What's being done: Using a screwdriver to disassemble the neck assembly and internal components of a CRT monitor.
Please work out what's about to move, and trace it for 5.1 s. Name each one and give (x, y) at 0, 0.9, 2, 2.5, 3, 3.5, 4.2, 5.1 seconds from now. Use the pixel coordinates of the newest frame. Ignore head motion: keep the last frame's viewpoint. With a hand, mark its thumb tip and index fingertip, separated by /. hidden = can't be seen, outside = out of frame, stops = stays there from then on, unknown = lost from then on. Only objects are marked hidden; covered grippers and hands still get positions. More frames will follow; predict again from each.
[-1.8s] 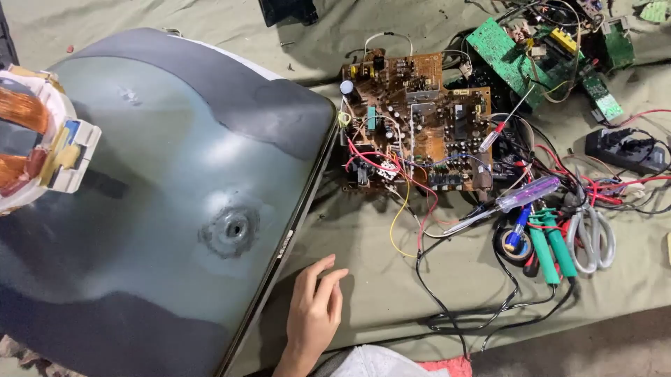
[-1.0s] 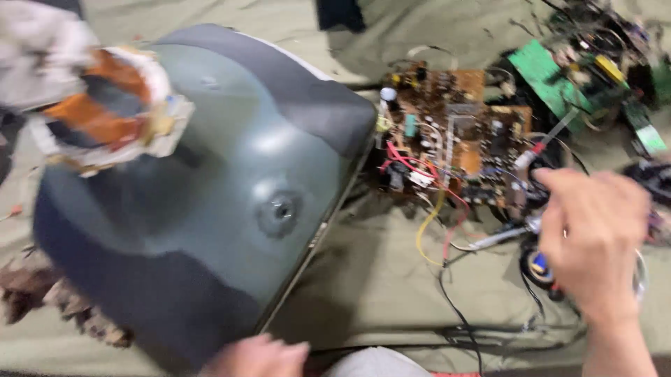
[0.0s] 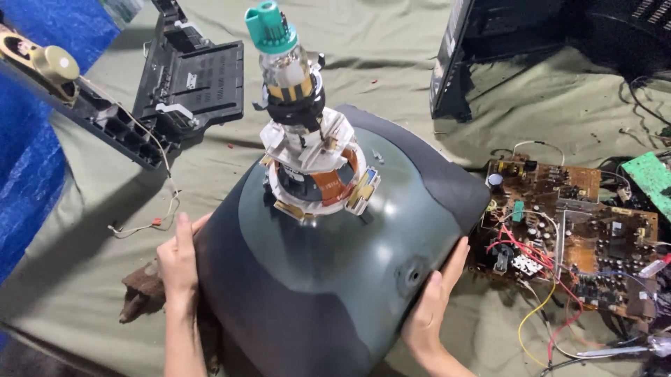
CRT picture tube with neck assembly: (330, 225) (365, 226) (379, 215) (404, 229) (400, 222) (397, 214) (403, 192) (399, 187)
left hand: (184, 217)/(210, 217) (243, 297)/(243, 275) unknown
right hand: (437, 276)/(461, 242) (488, 218)/(489, 181) (471, 351)/(481, 332) (552, 365)/(550, 319) (546, 303)/(542, 260) (481, 62)/(460, 40) (469, 60)/(459, 65) (445, 121)/(463, 86)

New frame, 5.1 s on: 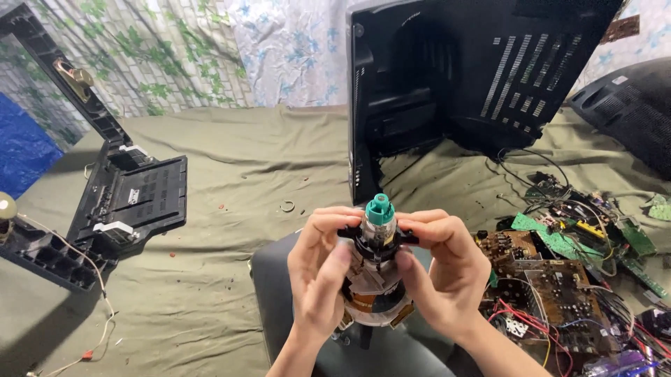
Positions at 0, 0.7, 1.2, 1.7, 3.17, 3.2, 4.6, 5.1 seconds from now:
CRT picture tube with neck assembly: (372, 312) (378, 313) (379, 309) (377, 311) (371, 305) (370, 305) (379, 302) (389, 299)
left hand: (347, 254)/(360, 226) (386, 270)/(370, 221) (384, 266)/(367, 219) (384, 273)/(371, 219) (378, 270)/(367, 221) (379, 269)/(367, 221) (379, 272)/(360, 225) (366, 279)/(344, 230)
right hand: (398, 257)/(405, 232) (409, 257)/(405, 233) (407, 253)/(403, 234) (403, 251)/(413, 247) (399, 243)/(397, 241) (400, 242)/(397, 240) (458, 237)/(454, 225) (538, 274)/(533, 266)

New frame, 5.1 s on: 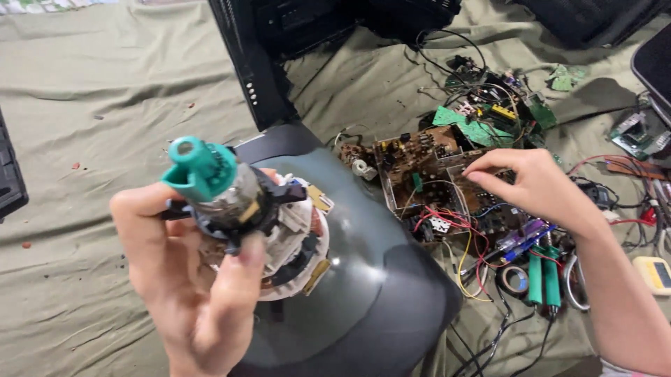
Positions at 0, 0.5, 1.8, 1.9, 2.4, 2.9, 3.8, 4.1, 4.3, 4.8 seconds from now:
CRT picture tube with neck assembly: (299, 267) (324, 254) (315, 303) (296, 317) (267, 320) (251, 330) (261, 321) (256, 324) (258, 320) (254, 310)
blue screwdriver: (521, 247) (521, 247) (536, 250) (551, 244) (415, 274) (368, 268) (320, 257) (324, 257) (316, 261) (292, 257)
left hand: (250, 257)/(188, 194) (219, 254)/(171, 171) (243, 243)/(192, 197) (244, 245)/(191, 193) (243, 248)/(200, 179) (251, 252)/(207, 180) (246, 243)/(204, 174) (249, 244)/(206, 179) (248, 243)/(205, 170) (238, 242)/(199, 166)
right hand: (478, 180)/(473, 172) (528, 226)/(526, 222) (537, 259)/(538, 235) (550, 255)/(552, 229) (496, 339)/(484, 314) (420, 328)/(399, 290) (354, 280)/(338, 231) (365, 281)/(350, 208) (367, 292)/(346, 215) (325, 262)/(315, 225)

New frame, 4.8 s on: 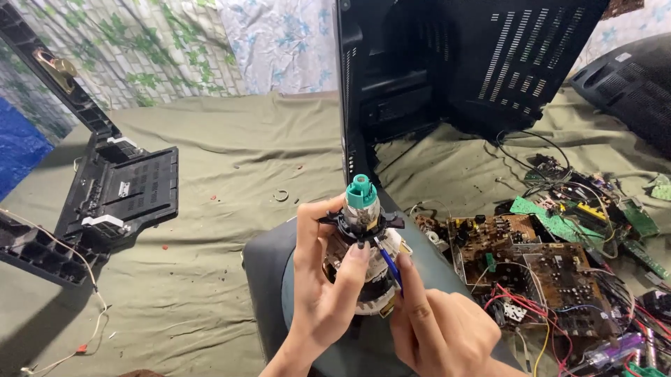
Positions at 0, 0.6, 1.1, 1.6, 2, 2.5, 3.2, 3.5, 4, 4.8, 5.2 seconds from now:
CRT picture tube with neck assembly: (367, 298) (363, 285) (362, 284) (366, 283) (369, 285) (379, 279) (363, 220) (360, 217) (359, 218) (361, 224) (363, 223)
blue screwdriver: (394, 270) (415, 277) (412, 272) (390, 265) (389, 263) (415, 284) (417, 275) (411, 263) (441, 253) (503, 199) (501, 178)
left hand: (363, 253)/(351, 203) (355, 251)/(348, 204) (365, 251)/(349, 198) (362, 242)/(344, 205) (364, 246)/(340, 203) (377, 249)/(370, 246) (382, 235)/(365, 231) (379, 240)/(361, 238) (380, 247)/(362, 246) (381, 247)/(366, 240) (382, 247)/(367, 242)
right hand: (407, 287)/(409, 254) (433, 295)/(417, 255) (431, 295)/(416, 254) (406, 277)/(401, 251) (397, 276)/(393, 242) (410, 293)/(416, 254) (411, 285)/(416, 270) (410, 273)/(413, 264) (448, 265)/(445, 249) (605, 184)/(567, 188) (582, 142)/(552, 173)

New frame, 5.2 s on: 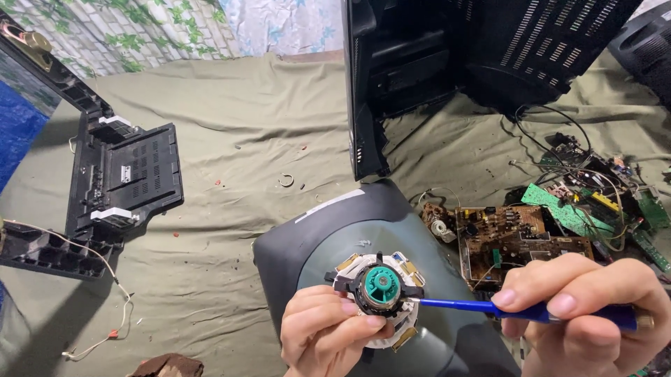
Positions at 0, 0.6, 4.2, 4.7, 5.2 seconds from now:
CRT picture tube with neck assembly: (371, 293) (371, 295) (374, 333) stops
blue screwdriver: (514, 310) (474, 251) hidden hidden hidden
right hand: (604, 328)/(568, 305) (418, 235)/(431, 235) unknown

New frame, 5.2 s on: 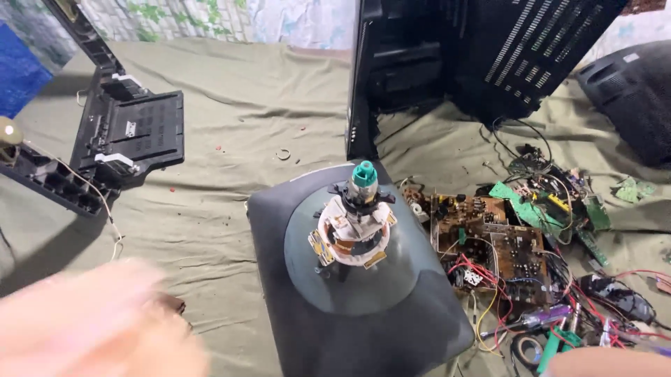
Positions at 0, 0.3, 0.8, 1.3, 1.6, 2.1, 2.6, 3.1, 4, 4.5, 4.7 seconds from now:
CRT picture tube with neck assembly: (354, 262) (354, 262) (356, 245) (354, 240) (356, 233) (358, 225) (361, 222) (363, 216) (364, 207) (363, 195) (364, 196)
blue screwdriver: hidden (454, 253) (413, 254) (391, 238) (402, 234) (393, 234) (388, 243) (386, 242) (402, 253) (418, 249) (419, 250)
left hand: (304, 355)/(288, 342) (355, 221)/(347, 210) (355, 196)/(360, 192) (361, 205)/(359, 203) (360, 197)/(358, 193) (359, 192)/(357, 189) (358, 195)/(358, 192) (359, 196)/(356, 195) (360, 206)/(361, 206) (352, 190)/(329, 147) (360, 191)/(361, 140)
right hand: (136, 283)/(108, 308) (506, 295)/(450, 275) (407, 277)/(403, 267) (388, 276)/(390, 265) (417, 274)/(408, 263) (404, 279)/(399, 259) (398, 286)/(395, 268) (391, 282)/(392, 269) (384, 269)/(385, 258) (442, 266)/(419, 244) (435, 267)/(424, 244)

